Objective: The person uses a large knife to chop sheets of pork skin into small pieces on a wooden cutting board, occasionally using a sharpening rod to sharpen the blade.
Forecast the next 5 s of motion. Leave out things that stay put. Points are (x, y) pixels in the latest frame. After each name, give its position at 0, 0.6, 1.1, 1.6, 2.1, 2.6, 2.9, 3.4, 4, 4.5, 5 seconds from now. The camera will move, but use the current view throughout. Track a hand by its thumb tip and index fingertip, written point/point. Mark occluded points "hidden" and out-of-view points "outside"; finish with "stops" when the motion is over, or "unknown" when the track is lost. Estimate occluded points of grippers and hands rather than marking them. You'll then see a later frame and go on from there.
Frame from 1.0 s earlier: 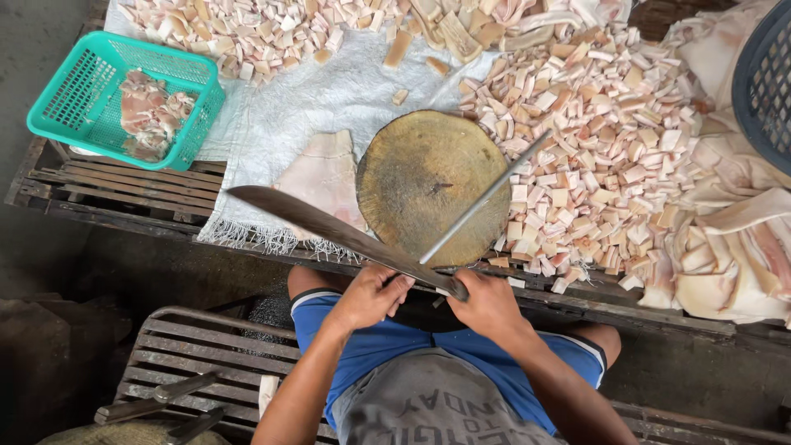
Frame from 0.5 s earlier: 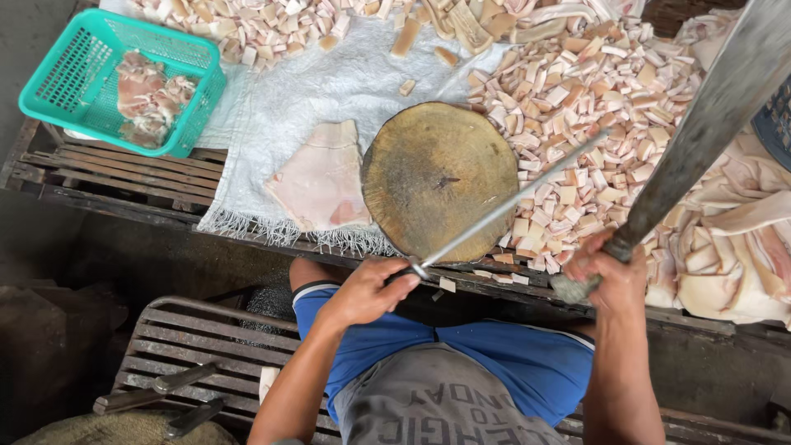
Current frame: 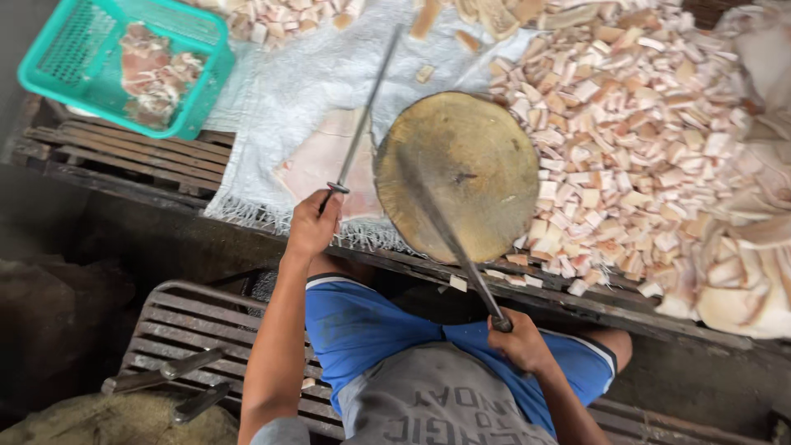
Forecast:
large machete-like knife: (455, 247) (499, 222) (497, 224) (491, 225) (556, 224) (559, 264) (552, 267) (656, 233) (511, 239) (498, 238) (729, 354)
sharpening rod with red and black handle: (361, 126) (301, 125) (337, 131) stops
pale pink sheet of pork skin: (329, 163) (329, 163) (346, 163) (315, 169) (459, 204) (487, 212) (501, 215) (625, 148) (480, 192) (472, 187) (466, 191)
left hand: (339, 196)/(343, 203) (307, 201)/(307, 196) (317, 180)/(316, 187) (284, 145)/(282, 149) (370, 157)/(368, 145) (421, 204)/(418, 206) (470, 221)/(458, 207) (630, 95)/(623, 68) (448, 234)/(427, 208) (447, 243)/(436, 230) (442, 242)/(433, 231)
right hand: (491, 339)/(495, 333) (497, 277)/(491, 275) (495, 263)/(490, 269) (490, 261)/(486, 266) (539, 270)/(534, 279) (551, 308)/(544, 318) (543, 307)/(535, 315) (617, 304)/(612, 307) (522, 314)/(531, 312) (513, 307)/(524, 305) (673, 342)/(715, 336)

